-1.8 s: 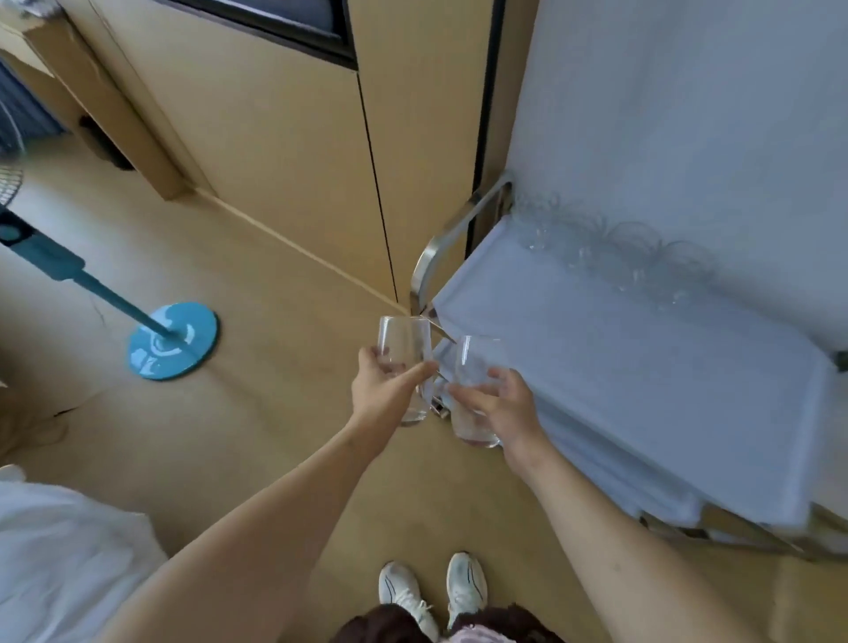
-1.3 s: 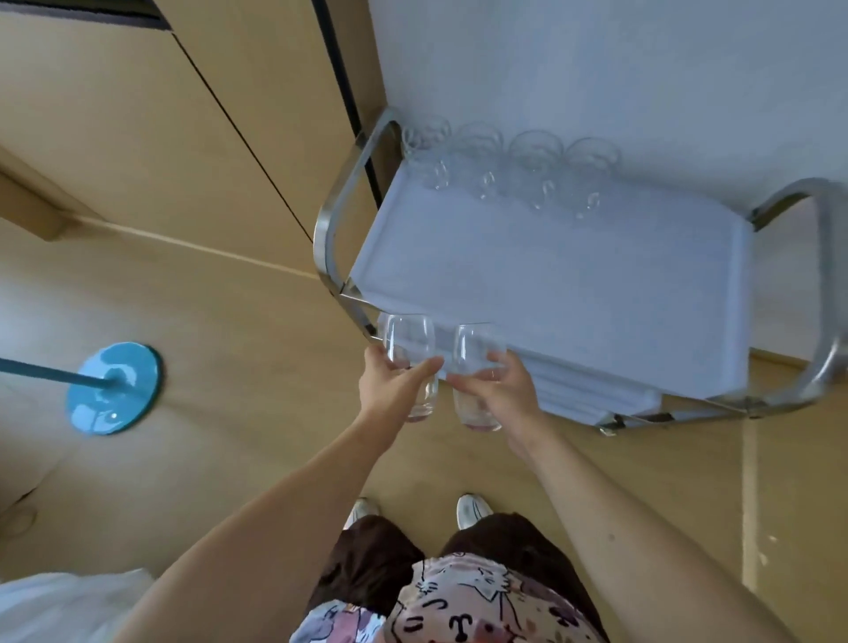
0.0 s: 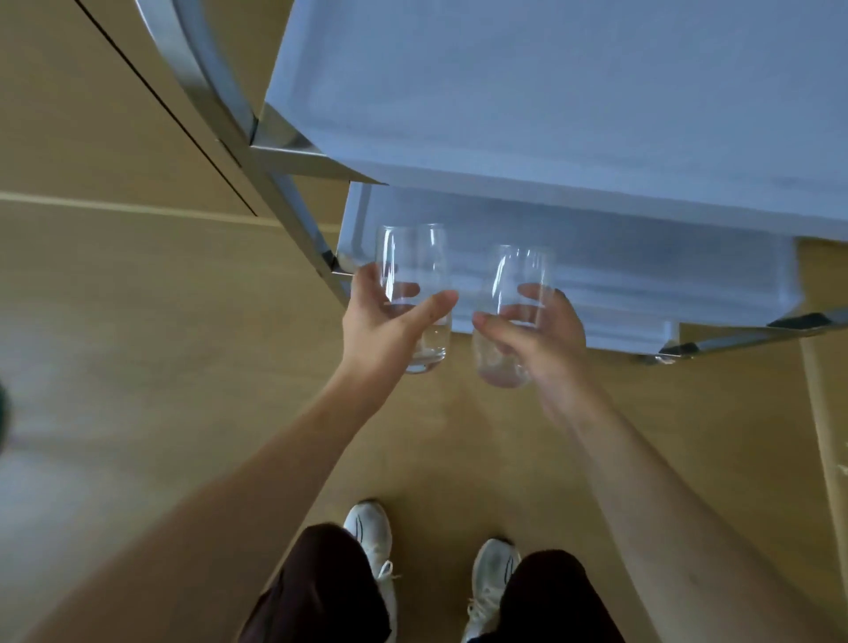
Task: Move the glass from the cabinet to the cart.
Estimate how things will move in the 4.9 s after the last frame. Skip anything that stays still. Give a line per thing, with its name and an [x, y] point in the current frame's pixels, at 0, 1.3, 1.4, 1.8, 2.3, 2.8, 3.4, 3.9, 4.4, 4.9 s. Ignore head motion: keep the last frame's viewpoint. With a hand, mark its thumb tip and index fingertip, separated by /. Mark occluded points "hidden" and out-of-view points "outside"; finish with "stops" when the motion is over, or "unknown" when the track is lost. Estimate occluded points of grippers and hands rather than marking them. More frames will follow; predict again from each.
clear tall tumbler: [415, 296] [475, 191] [469, 181] [459, 180] [456, 175] [456, 175] [472, 184] [573, 147] [591, 108] [588, 104]
clear tall tumbler: [513, 316] [561, 210] [560, 201] [541, 125] [535, 80] [531, 83] [522, 137] stops
left hand: [453, 294]/[403, 271] [509, 187]/[464, 149] [502, 177]/[458, 141] [491, 177]/[448, 139] [489, 173]/[445, 134] [490, 172]/[444, 135] [499, 188]/[466, 145] [505, 188]/[482, 145] [509, 201]/[503, 166] [507, 199]/[499, 164]
right hand: [476, 314]/[513, 283] [531, 216]/[559, 189] [527, 207]/[558, 181] [506, 125]/[554, 103] [496, 83]/[549, 59] [499, 111]/[566, 67] [450, 173]/[476, 126] [548, 122]/[598, 84] [571, 74]/[623, 44] [565, 77]/[624, 42]

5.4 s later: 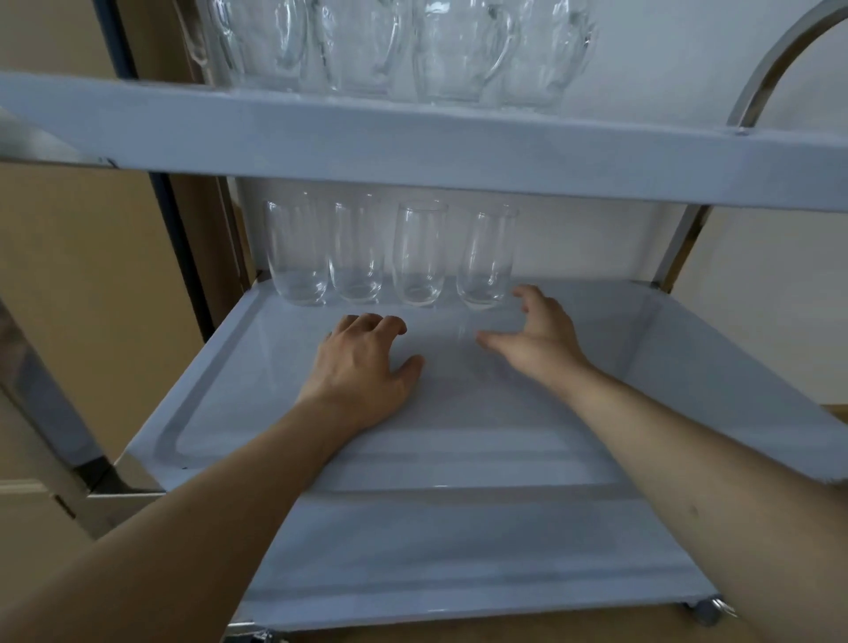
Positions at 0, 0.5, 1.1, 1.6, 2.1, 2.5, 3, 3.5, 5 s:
left hand: [417, 354]/[400, 325] [418, 376]/[397, 347] [434, 385]/[385, 332] unknown
right hand: [475, 336]/[511, 294] [453, 380]/[475, 338] [536, 436]/[539, 358] unknown

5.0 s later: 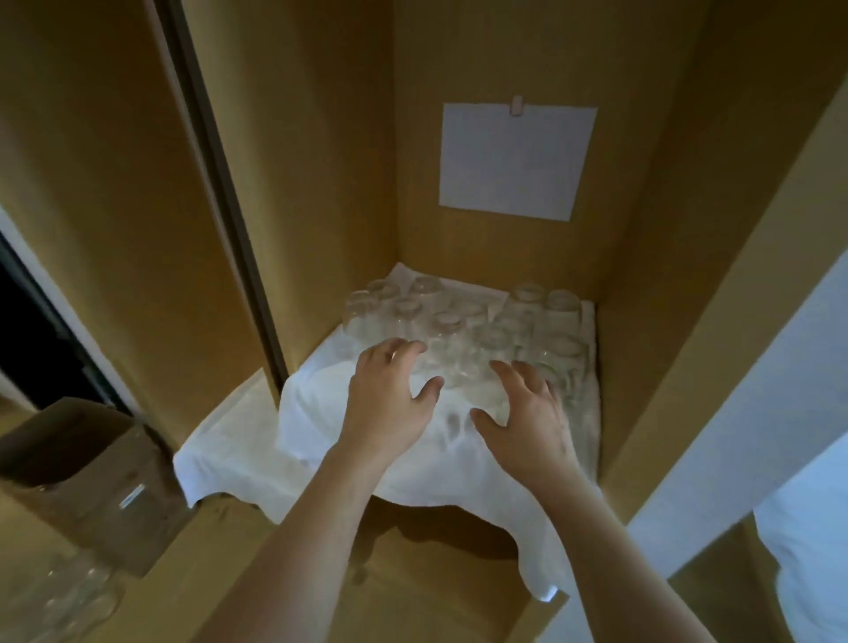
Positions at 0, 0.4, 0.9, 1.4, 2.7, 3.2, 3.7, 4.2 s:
dimpled glass mug with handle: [526, 304] [526, 304] [526, 304] [538, 309] [501, 227] [479, 178] [456, 166] [438, 161]
clear tall tumbler: [562, 312] [562, 312] [562, 312] hidden [583, 264] [551, 215] [537, 194] [533, 205]
left hand: [440, 377]/[425, 346] [482, 293]/[470, 270] [524, 278]/[523, 253] [510, 313]/[549, 291] [513, 232]/[483, 206] [471, 160]/[477, 171] [439, 140]/[460, 160] [403, 129]/[446, 158]
right hand: [473, 408]/[493, 358] [516, 315]/[542, 286] [541, 289]/[566, 267] [542, 326]/[555, 297] [558, 239]/[599, 259] [543, 190]/[542, 210] [526, 169]/[527, 195] [488, 179]/[526, 198]

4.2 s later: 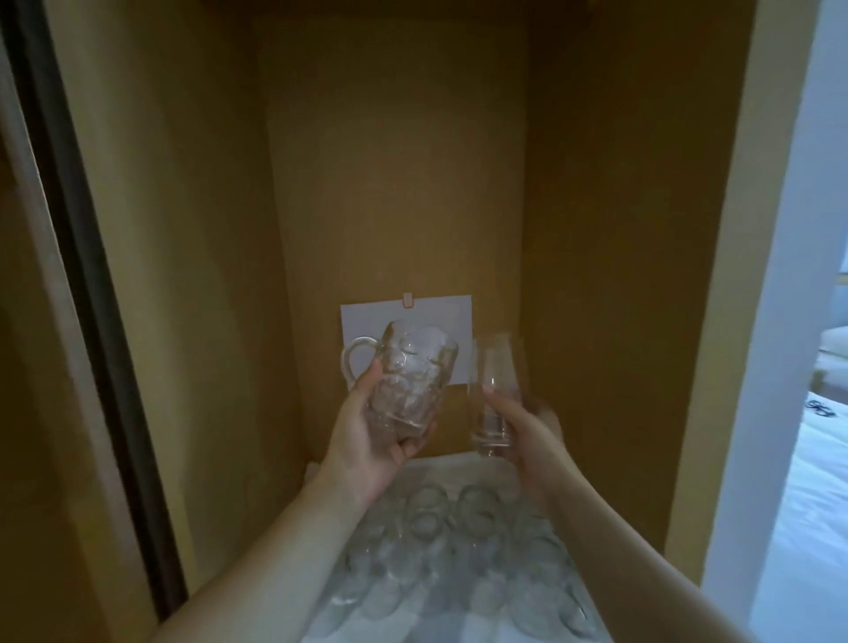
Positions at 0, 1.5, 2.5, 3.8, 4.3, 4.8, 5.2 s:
dimpled glass mug with handle: [412, 378] outside hidden hidden hidden hidden hidden

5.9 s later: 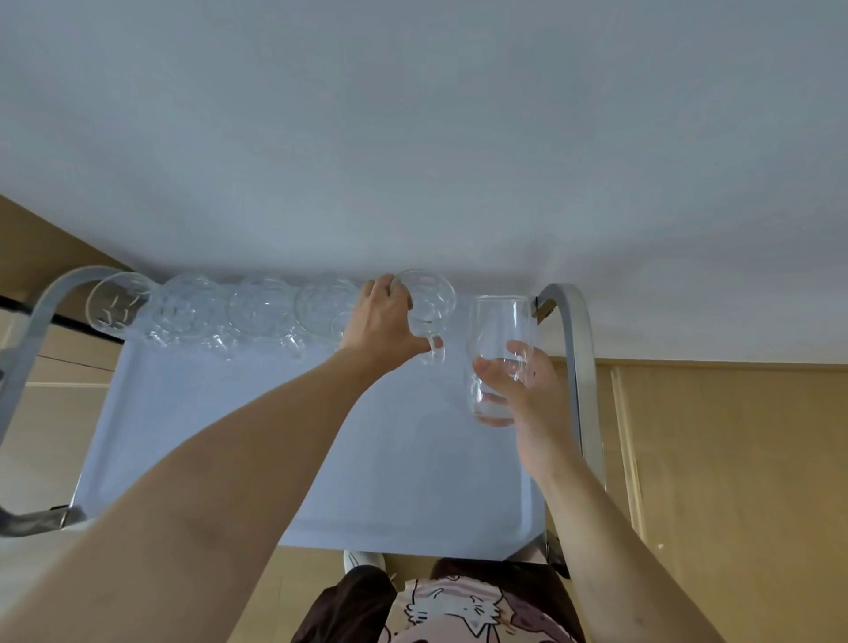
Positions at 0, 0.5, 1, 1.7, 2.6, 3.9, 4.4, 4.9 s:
clear tall tumbler: [502, 359] [499, 360] [491, 370] [472, 375] outside outside [358, 583] [375, 526]
left hand: [438, 341]/[405, 308] [415, 365]/[414, 280] [397, 345]/[430, 286] [402, 340]/[406, 267] [227, 560]/[212, 478] [298, 609]/[292, 568] [353, 510]/[345, 481] [360, 463]/[354, 439]
right hand: [477, 361]/[501, 340] [468, 360]/[497, 341] [466, 372]/[493, 347] [443, 376]/[474, 345] outside outside/[339, 624] [348, 572]/[380, 534] [366, 515]/[396, 487]

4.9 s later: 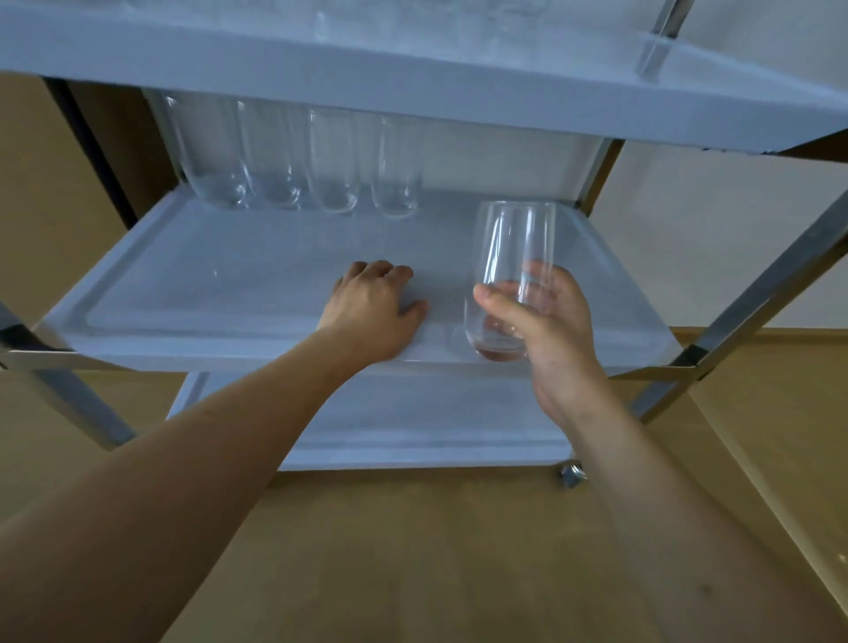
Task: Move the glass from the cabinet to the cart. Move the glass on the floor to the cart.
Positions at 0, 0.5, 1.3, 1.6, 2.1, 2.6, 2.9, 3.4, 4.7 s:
clear tall tumbler: [510, 280] [487, 254] [467, 179] [457, 177] [451, 173] [446, 179] hidden hidden hidden
left hand: [419, 302]/[403, 274] [427, 282]/[410, 268] [423, 282]/[405, 277] [424, 281]/[406, 275] [423, 279]/[405, 275] [424, 280]/[404, 274] [404, 282]/[393, 276] [475, 158]/[449, 186] unknown
right hand: [476, 290]/[517, 264] [457, 266]/[497, 247] [437, 185]/[486, 168] [427, 183]/[474, 163] [418, 180]/[468, 160] [433, 253]/[463, 210] [451, 295]/[480, 253] [596, 231]/[610, 208] unknown

